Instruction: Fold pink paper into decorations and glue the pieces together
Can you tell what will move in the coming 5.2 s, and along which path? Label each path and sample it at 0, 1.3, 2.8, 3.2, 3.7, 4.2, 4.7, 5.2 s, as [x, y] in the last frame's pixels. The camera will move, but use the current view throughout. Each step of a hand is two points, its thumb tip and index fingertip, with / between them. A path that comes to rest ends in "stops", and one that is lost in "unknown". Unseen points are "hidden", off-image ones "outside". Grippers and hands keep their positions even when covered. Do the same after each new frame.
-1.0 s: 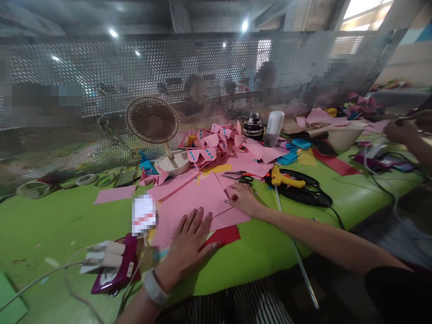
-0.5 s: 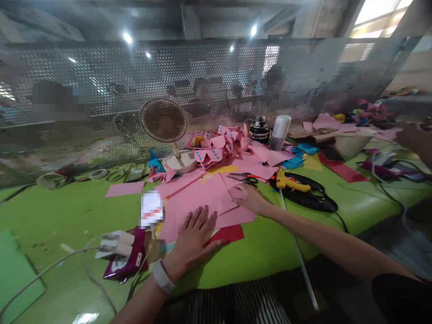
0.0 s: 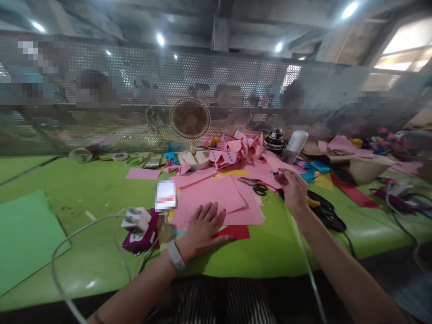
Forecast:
pink paper sheet: [212, 195] [215, 205] [217, 204] [216, 201] [215, 194] [216, 201] [217, 200] [217, 196]
left hand: [228, 241]/[227, 212] [212, 252]/[209, 217] [211, 255]/[210, 217] [215, 242]/[214, 217] [236, 211]/[225, 219] [214, 220]/[197, 225] [205, 222]/[189, 232] [211, 205]/[204, 216]
right hand: [284, 171]/[280, 170] [240, 224]/[238, 211] [247, 210]/[260, 214] [235, 213]/[246, 215] [236, 214]/[246, 214] [238, 214]/[247, 214] [244, 213]/[253, 213] [260, 189]/[261, 192]

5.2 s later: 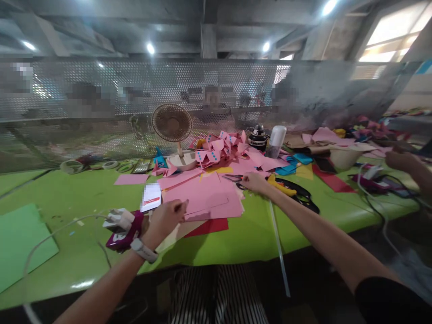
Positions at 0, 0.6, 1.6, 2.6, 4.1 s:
red utility knife: [235, 177] [235, 177] [235, 177] [235, 190] [238, 205]
left hand: [189, 203]/[186, 214] [211, 220]/[212, 201] [208, 209]/[208, 197] [210, 214]/[211, 199] unknown
right hand: [241, 185]/[243, 188] [248, 179]/[247, 179] [248, 176]/[238, 170] [244, 196]/[236, 187] [241, 211]/[238, 204]

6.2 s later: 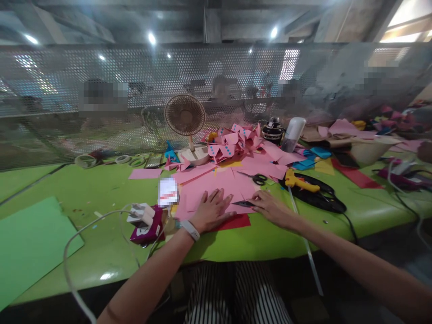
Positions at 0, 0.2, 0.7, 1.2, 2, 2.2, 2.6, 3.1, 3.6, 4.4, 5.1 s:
red utility knife: [248, 204] [248, 205] [252, 202] [248, 202] [247, 204] [244, 203] [241, 204] [241, 206] [236, 205] [234, 208] [228, 208]
right hand: [254, 208]/[246, 203] [254, 209]/[245, 203] [259, 206]/[251, 200] [252, 204]/[247, 201] [252, 206]/[244, 202] [248, 207]/[241, 202] [246, 208]/[239, 204] [247, 210]/[239, 204] [240, 207]/[232, 202] [240, 211]/[232, 206] [233, 210]/[224, 206]

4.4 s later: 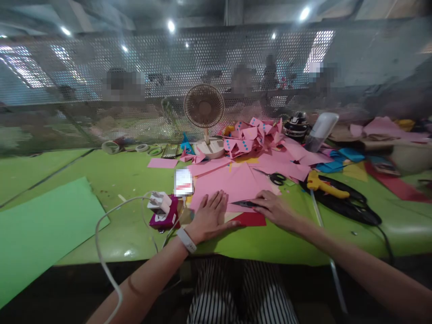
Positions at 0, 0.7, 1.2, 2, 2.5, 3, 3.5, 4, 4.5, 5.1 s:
red utility knife: [249, 204] [241, 207] [236, 208] [231, 211] [224, 212] [219, 215] [218, 214] [222, 220] [274, 172] [279, 174]
right hand: [256, 208]/[247, 202] [248, 206]/[239, 201] [244, 209]/[236, 203] [240, 210]/[232, 203] [237, 211]/[230, 205] [237, 213]/[229, 209] [234, 213]/[226, 208] [235, 218]/[227, 214] [268, 176]/[264, 174] [246, 187]/[247, 181]

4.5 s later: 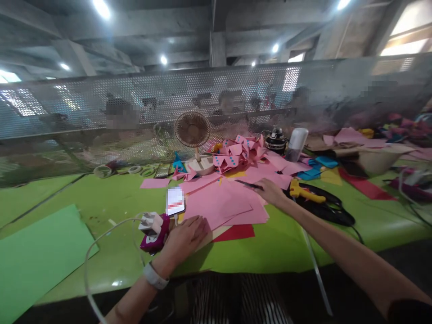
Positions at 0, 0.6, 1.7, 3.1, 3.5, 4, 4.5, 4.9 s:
pink paper sheet: [215, 204] [214, 203] [216, 209] [215, 199] [223, 191] [228, 199] [222, 203] [221, 201]
narrow pink paper piece: hidden [238, 194] [251, 176] stops
left hand: [206, 232]/[207, 219] [213, 227]/[210, 210] [217, 220]/[222, 215] [211, 191]/[213, 192] [203, 187]/[206, 186] [223, 210]/[229, 206] [231, 219]/[231, 219] [227, 215]/[225, 217]
right hand: [255, 188]/[252, 187] [236, 201]/[237, 195] [237, 239]/[225, 213] [249, 211]/[227, 207] [252, 197]/[240, 196] [257, 203]/[248, 203] [243, 217]/[237, 212] [236, 216]/[239, 216]

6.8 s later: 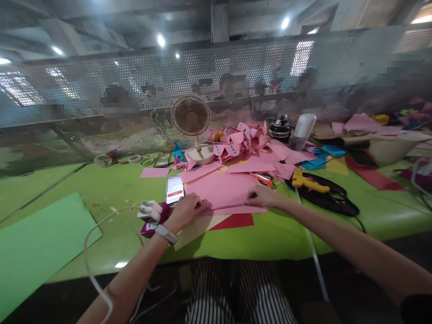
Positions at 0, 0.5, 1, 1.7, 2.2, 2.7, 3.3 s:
left hand: [208, 205]/[199, 209] [209, 205]/[199, 208] [232, 220]/[228, 200] [246, 230]/[240, 201] stops
right hand: [245, 203]/[249, 203] [248, 203]/[251, 203] [249, 202]/[253, 204] [255, 201]/[261, 203] [259, 203]/[262, 201] [259, 201]/[264, 202] [271, 190]/[275, 193]

